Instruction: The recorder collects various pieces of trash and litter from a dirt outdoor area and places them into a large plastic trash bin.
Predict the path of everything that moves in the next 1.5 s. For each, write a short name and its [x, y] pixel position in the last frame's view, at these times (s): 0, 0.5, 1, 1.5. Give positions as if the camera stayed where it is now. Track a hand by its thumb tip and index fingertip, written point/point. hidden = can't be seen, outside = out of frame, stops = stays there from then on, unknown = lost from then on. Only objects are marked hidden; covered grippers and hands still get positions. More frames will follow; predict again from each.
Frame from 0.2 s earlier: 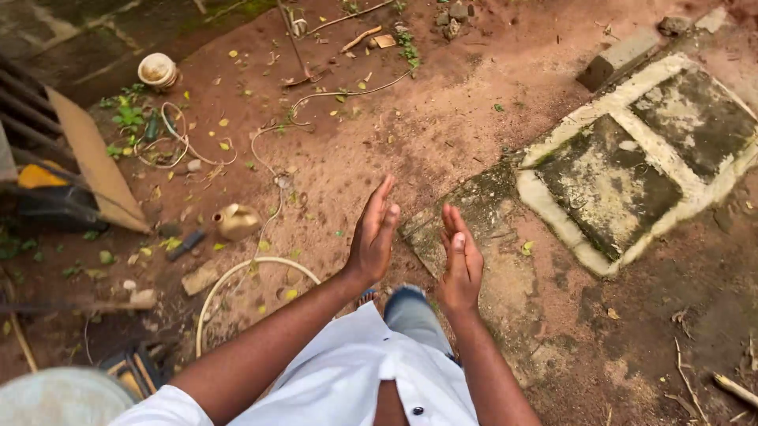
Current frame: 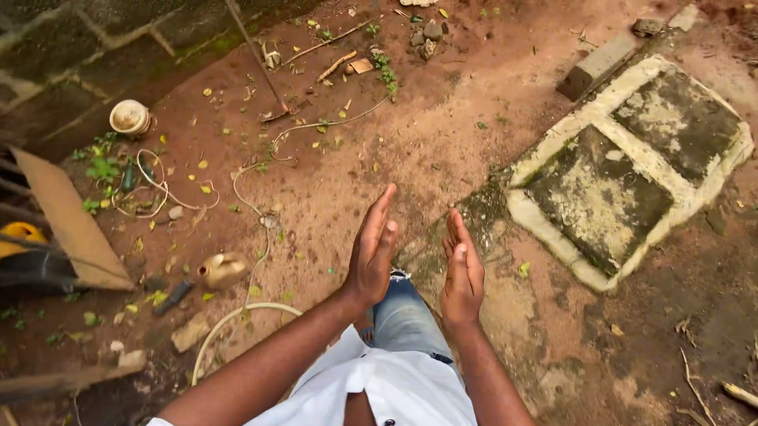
left hand: [392, 223]/[389, 187] outside outside outside
right hand: [462, 243]/[457, 213] [462, 1]/outside outside outside

